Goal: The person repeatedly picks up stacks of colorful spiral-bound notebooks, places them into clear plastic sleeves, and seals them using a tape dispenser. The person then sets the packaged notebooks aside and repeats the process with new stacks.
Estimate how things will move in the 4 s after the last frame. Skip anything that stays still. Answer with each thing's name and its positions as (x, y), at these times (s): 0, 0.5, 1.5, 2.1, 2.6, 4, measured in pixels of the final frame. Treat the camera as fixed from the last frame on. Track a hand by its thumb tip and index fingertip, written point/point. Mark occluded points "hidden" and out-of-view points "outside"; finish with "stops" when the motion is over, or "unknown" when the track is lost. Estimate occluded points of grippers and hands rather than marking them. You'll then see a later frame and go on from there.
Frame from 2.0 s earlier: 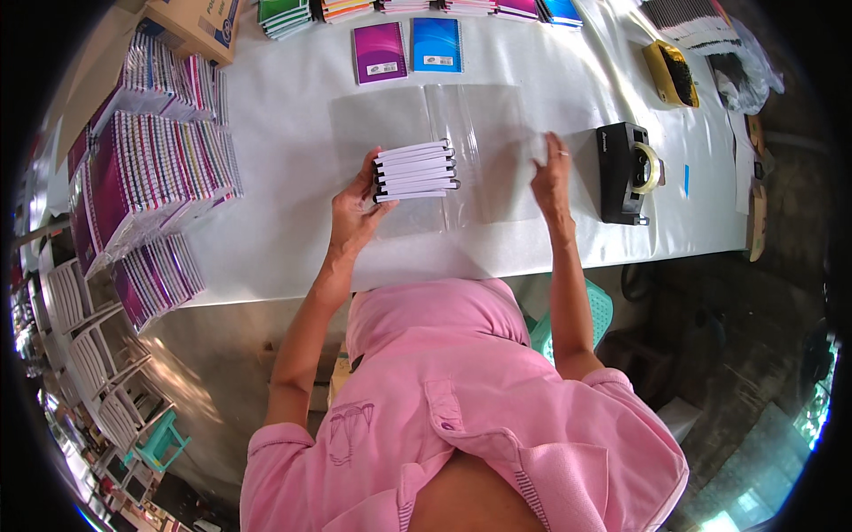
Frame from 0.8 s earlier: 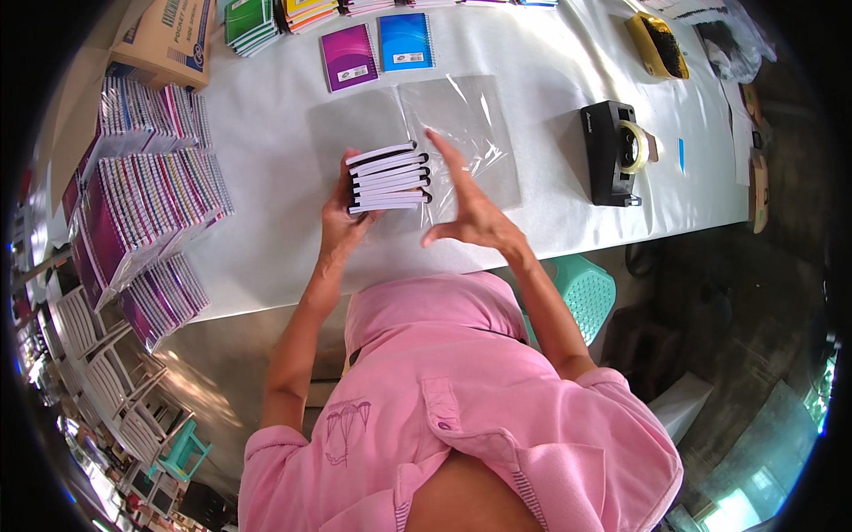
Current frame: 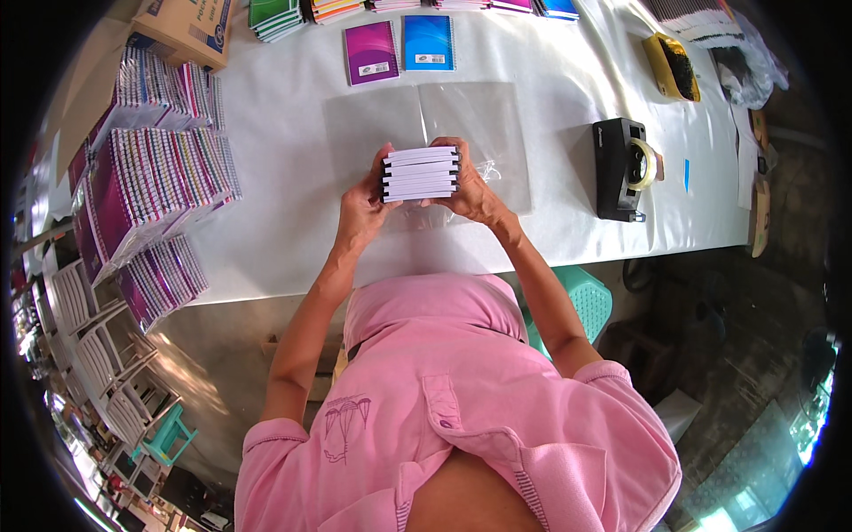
stack of small spiral notebooks with blue cover: (419, 174) (427, 158) (424, 149) (419, 146) (420, 150) (423, 142)
clear plastic wrapping sheet: (463, 149) (463, 149) (463, 159) (439, 153) (430, 152) (422, 148)
left hand: (400, 197)/(384, 149) (405, 164)/(392, 132) (406, 153)/(401, 142) (426, 153)/(389, 127) (409, 164)/(382, 127) (404, 152)/(377, 136)
right hand: (422, 205)/(435, 143) (436, 166)/(448, 128) (476, 150)/(477, 149) (455, 177)/(442, 175) (440, 64)/(437, 58) (406, 173)/(414, 167)

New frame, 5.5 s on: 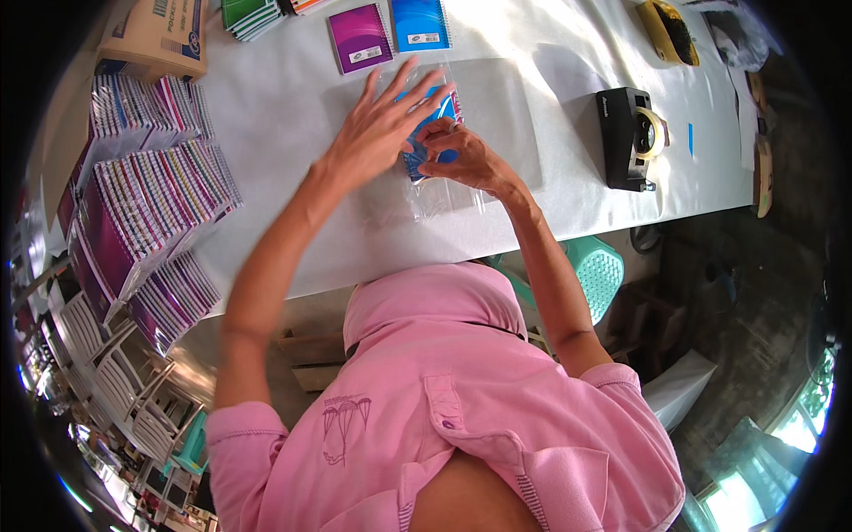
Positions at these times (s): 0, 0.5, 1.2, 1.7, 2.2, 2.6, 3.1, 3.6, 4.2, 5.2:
clear plastic wrapping sheet: (433, 141) (434, 138) (436, 141) (426, 142) (423, 143) (433, 147) (436, 145) (435, 142) (440, 132) (443, 120)
left hand: (408, 136)/(442, 93) (415, 130)/(440, 120) (418, 122)/(456, 65) (403, 115)/(464, 58) (403, 121)/(461, 56) (418, 117)/(467, 56) (416, 124)/(460, 60) (416, 136)/(390, 113) (408, 164)/(384, 115) (429, 121)/(441, 101)
right hand: (422, 173)/(432, 169) (447, 172)/(437, 158) (471, 165)/(456, 150) (646, 174)/(638, 173) (649, 208)/(655, 210) (429, 141)/(439, 129) (433, 143)/(449, 124) (441, 138)/(459, 119) (468, 164)/(492, 109) (460, 119)/(455, 109)

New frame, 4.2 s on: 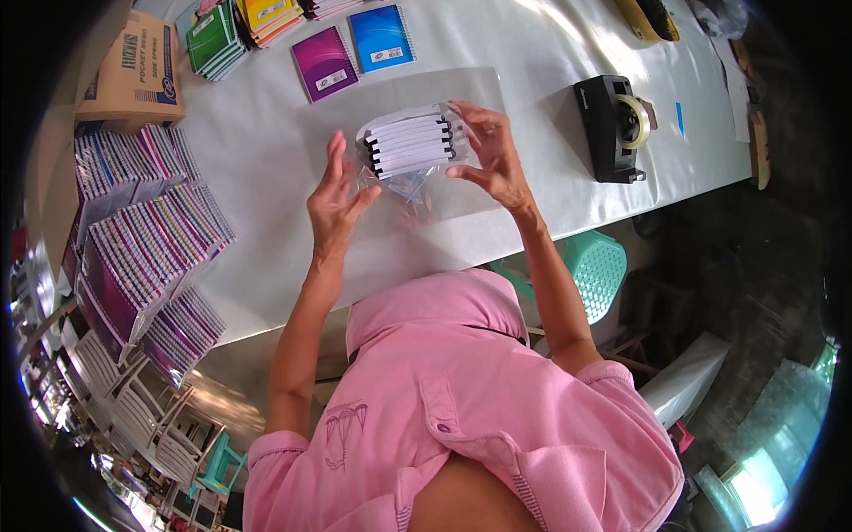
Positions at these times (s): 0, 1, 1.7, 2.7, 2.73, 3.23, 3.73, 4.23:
stack of small spiral notebooks with blue cover: (407, 145) (410, 147) (413, 150) (417, 147) (416, 149) (420, 146) (411, 146) (401, 168)
clear plastic wrapping sheet: (409, 152) (409, 140) (411, 158) (415, 155) (415, 157) (415, 155) (411, 153) (406, 169)
left hand: (382, 188)/(352, 142) (393, 144)/(405, 120) (368, 176)/(410, 129) (384, 174)/(416, 133) (384, 175)/(416, 134) (429, 164)/(451, 99) (373, 186)/(334, 102) (347, 139)/(337, 95)
right hand: (441, 180)/(458, 120) (425, 137)/(419, 127) (636, 165)/(633, 164) (421, 172)/(425, 189) (420, 175)/(423, 192) (399, 183)/(409, 213) (427, 161)/(434, 114) (474, 159)/(476, 144)

